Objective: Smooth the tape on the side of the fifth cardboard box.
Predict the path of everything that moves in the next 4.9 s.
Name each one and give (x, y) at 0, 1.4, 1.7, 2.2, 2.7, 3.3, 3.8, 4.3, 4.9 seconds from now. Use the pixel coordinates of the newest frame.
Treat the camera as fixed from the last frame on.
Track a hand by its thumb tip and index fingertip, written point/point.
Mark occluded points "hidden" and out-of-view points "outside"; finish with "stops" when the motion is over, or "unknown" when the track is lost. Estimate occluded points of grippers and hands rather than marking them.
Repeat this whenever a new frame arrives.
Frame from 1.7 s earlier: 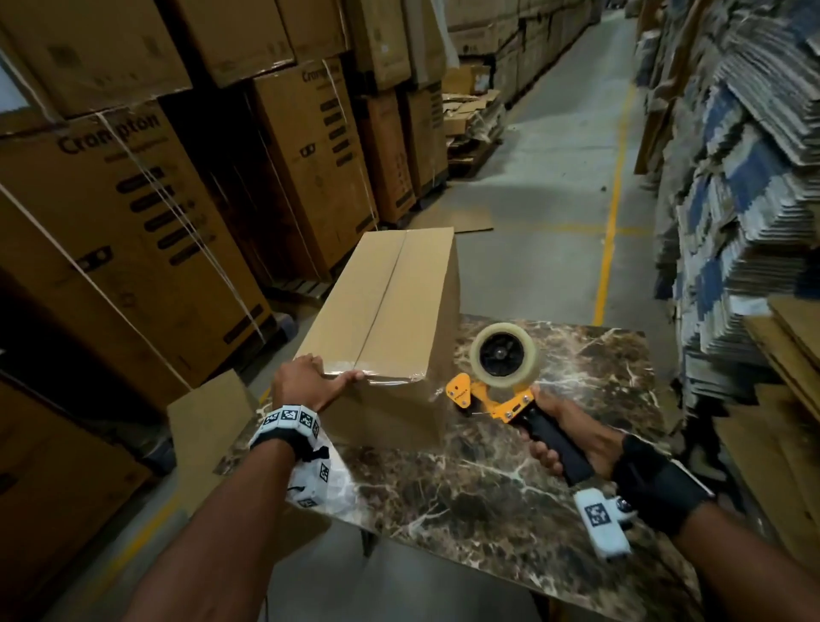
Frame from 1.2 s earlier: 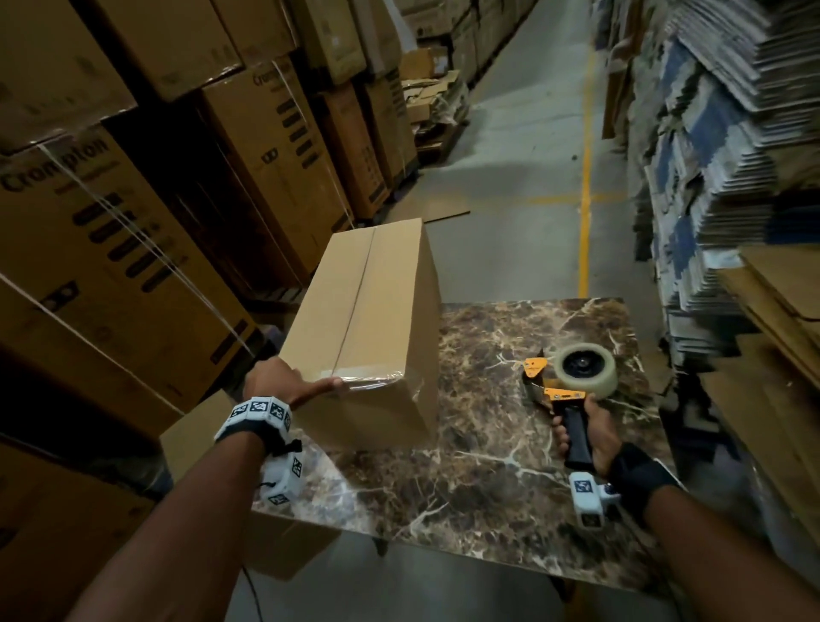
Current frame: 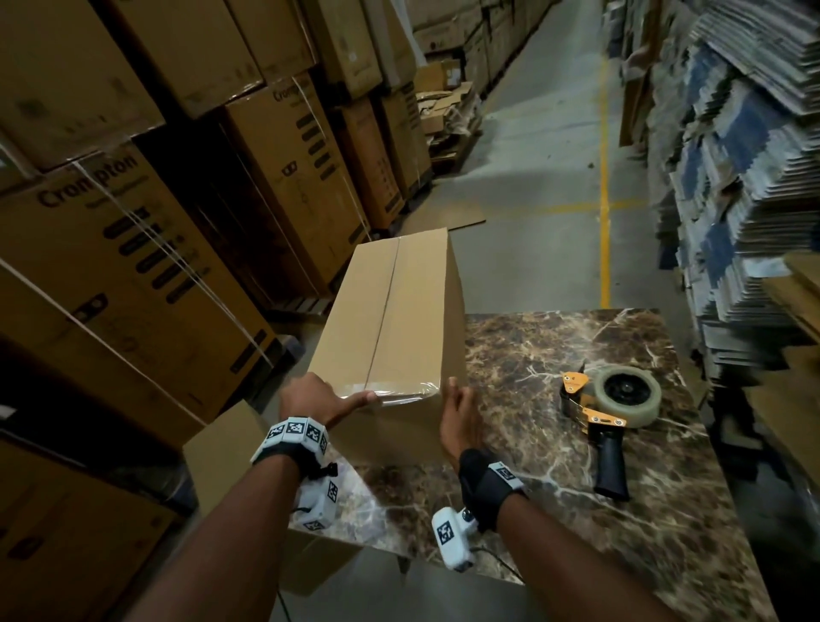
plain brown cardboard box: (391, 346) (377, 354) stops
left hand: (377, 394)/(324, 416) (376, 392)/(330, 421) (376, 395)/(330, 418) (363, 399)/(329, 393) (336, 408)/(330, 385) (341, 404)/(331, 386) (375, 402)/(374, 384) (375, 404)/(370, 405) (313, 404)/(318, 401)
right hand: (453, 380)/(449, 399) (427, 395)/(447, 406) (435, 407)/(446, 405) (425, 401)/(437, 364) (384, 405)/(385, 389) (434, 401)/(434, 389) (424, 399)/(425, 391) stops

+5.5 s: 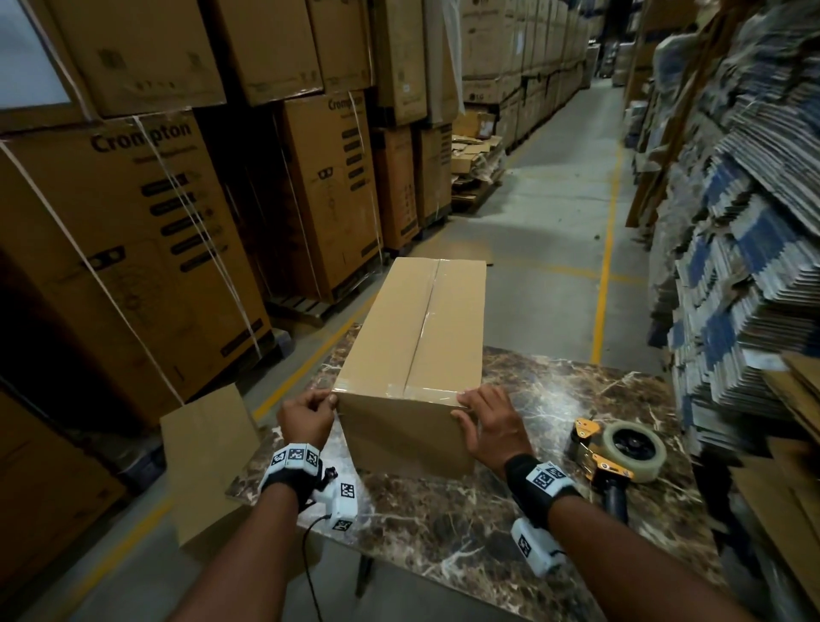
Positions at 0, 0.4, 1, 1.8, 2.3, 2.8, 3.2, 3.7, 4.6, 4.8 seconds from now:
plain brown cardboard box: (416, 364) (418, 364) (416, 365) (415, 366) (415, 364) (413, 364) (405, 362) (371, 351) (373, 352) (383, 361)
left hand: (334, 400)/(335, 396) (345, 382)/(347, 398) (340, 377)/(333, 385) (345, 382)/(337, 388) (344, 385)/(342, 388) (344, 381)/(335, 389) (334, 369)/(327, 384) (308, 375)/(306, 369) (324, 409)/(301, 358) (293, 405)/(279, 352)
right hand: (459, 414)/(462, 402) (458, 415)/(461, 401) (460, 411)/(461, 403) (381, 415)/(366, 394) (432, 406)/(443, 399) (470, 414)/(467, 396) (455, 421)/(460, 402) (377, 410)/(363, 399) (382, 390)/(381, 355) (357, 401)/(355, 367)

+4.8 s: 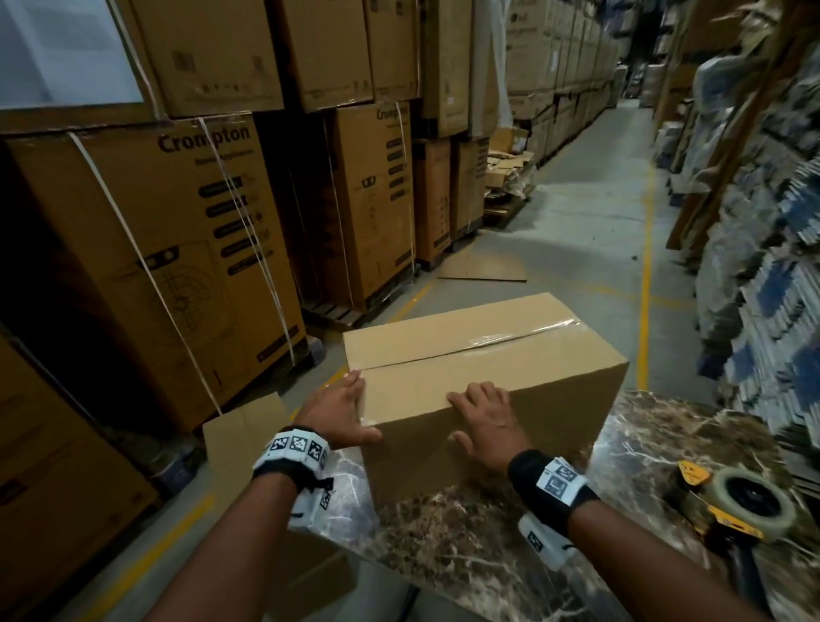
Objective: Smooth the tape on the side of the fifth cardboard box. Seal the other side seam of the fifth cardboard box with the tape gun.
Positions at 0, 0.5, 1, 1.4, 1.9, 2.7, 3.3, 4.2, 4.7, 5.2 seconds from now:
plain brown cardboard box: (480, 387) (485, 393) (477, 393) (463, 383) (454, 390) (472, 396) (510, 405) (549, 396) (552, 400) (584, 405)
yellow and black tape gun: (734, 518) (734, 518) (734, 518) (734, 518) (734, 518) (734, 518) (734, 518) (734, 518) (742, 524) (750, 530)
left hand: (383, 431)/(363, 370) (437, 430)/(418, 372) (443, 421)/(424, 374) (408, 392)/(405, 363) (488, 421)/(468, 380) (563, 468)/(527, 402) (506, 483)/(503, 409) (571, 423)/(549, 393) (648, 443)/(598, 395) (650, 461)/(615, 404)
right hand: (452, 430)/(448, 392) (466, 428)/(467, 390) (552, 421)/(574, 350) (558, 419)/(582, 371) (550, 464)/(559, 428) (609, 381)/(606, 376) (587, 397)/(602, 424) (672, 451)/(665, 474) unknown

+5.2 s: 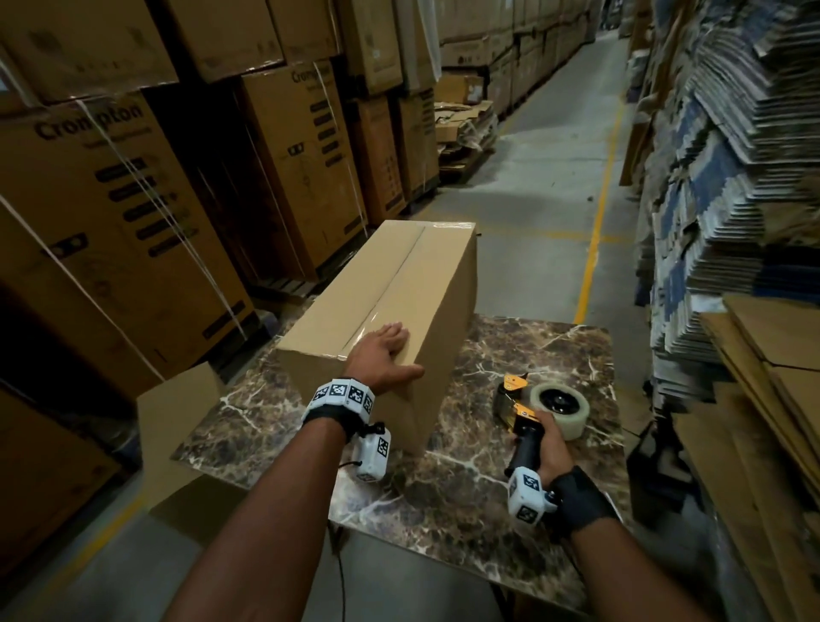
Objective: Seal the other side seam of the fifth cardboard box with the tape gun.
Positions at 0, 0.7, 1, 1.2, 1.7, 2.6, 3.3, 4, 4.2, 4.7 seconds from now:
plain brown cardboard box: (387, 327) (390, 321) (368, 333) (368, 333) (368, 333) (368, 333) (368, 333) (368, 333) (368, 333) (366, 341)
yellow and black tape gun: (538, 418) (525, 330) (460, 301) (420, 294) (399, 278) (403, 283) (336, 312) (327, 323) (330, 322) (323, 328)
left hand: (422, 366)/(405, 323) (407, 333)/(405, 335) (355, 308)/(376, 317) (340, 290)/(358, 307) (346, 267)/(354, 276) (341, 293)/(343, 293) (268, 316)/(264, 301) (279, 331)/(275, 319) (285, 329)/(283, 321) (284, 337)/(280, 355)
right hand: (536, 408)/(514, 427) (529, 351)/(484, 371) (471, 320)/(443, 358) (441, 313)/(404, 354) (418, 290)/(376, 329) (421, 296)/(387, 340) (355, 309)/(374, 349) (351, 317)/(368, 359) (353, 317)/(371, 359) (348, 323)/(364, 365)

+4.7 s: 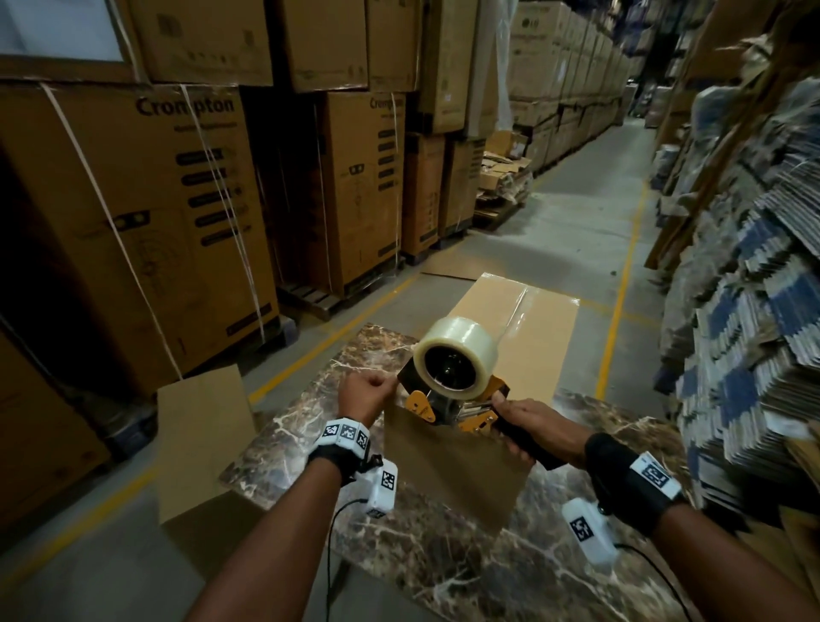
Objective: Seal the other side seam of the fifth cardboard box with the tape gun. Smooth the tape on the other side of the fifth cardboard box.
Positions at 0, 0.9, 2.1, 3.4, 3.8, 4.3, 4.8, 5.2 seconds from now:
plain brown cardboard box: (482, 407) (485, 388) (521, 395) (545, 384) (544, 385) (526, 378) (534, 380) (534, 379)
yellow and black tape gun: (460, 391) (554, 433) (642, 490) (665, 477) (640, 465) (637, 463) (639, 483) (655, 489)
left hand: (391, 382)/(386, 402) (401, 381)/(397, 384) (488, 426)/(438, 412) (523, 422)/(447, 422) (524, 423)/(447, 424) (505, 416)/(445, 427) (507, 420)/(441, 423) (502, 420)/(438, 423)
right hand: (493, 394)/(495, 439) (605, 441)/(605, 484) (698, 515)/(693, 560) (696, 473)/(672, 531) (691, 482)/(680, 518) (654, 448)/(654, 521) (654, 474)/(653, 532) (658, 495)/(636, 516)

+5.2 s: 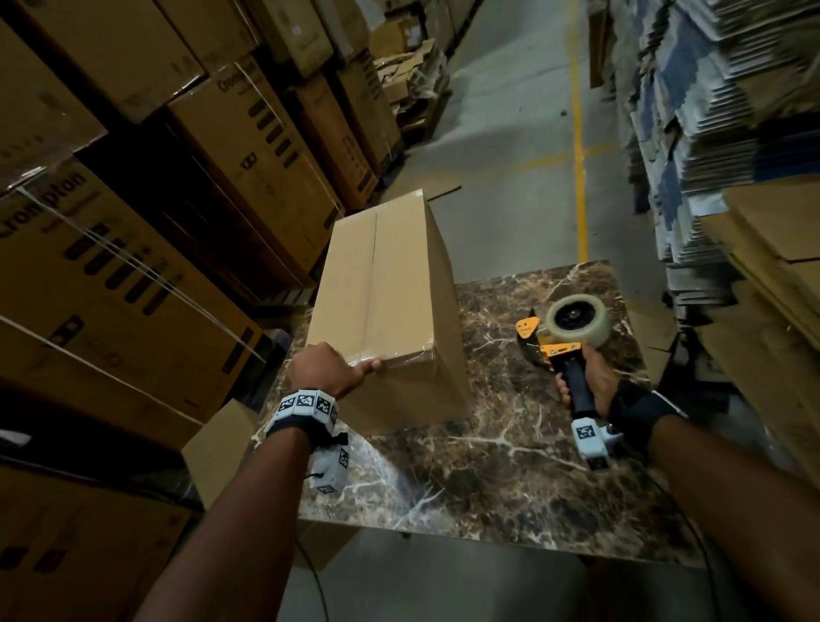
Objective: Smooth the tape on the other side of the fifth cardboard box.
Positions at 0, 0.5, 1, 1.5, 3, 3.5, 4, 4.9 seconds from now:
plain brown cardboard box: (386, 312) (384, 312) (376, 314) (370, 319) (369, 324) (371, 320) (367, 320) (363, 327)
left hand: (382, 360)/(330, 391) (385, 356)/(331, 386) (384, 357)/(332, 390) (378, 360)/(335, 383) (359, 367)/(342, 370) (355, 370)/(341, 369) (354, 370)/(339, 364) (360, 379)/(361, 358)
right hand: (575, 345)/(557, 375) (592, 357)/(590, 377) (443, 361)/(443, 334) (446, 357)/(445, 354) (423, 358)/(426, 342) (451, 352)/(432, 324) (439, 360)/(432, 329) (402, 354)/(406, 351)

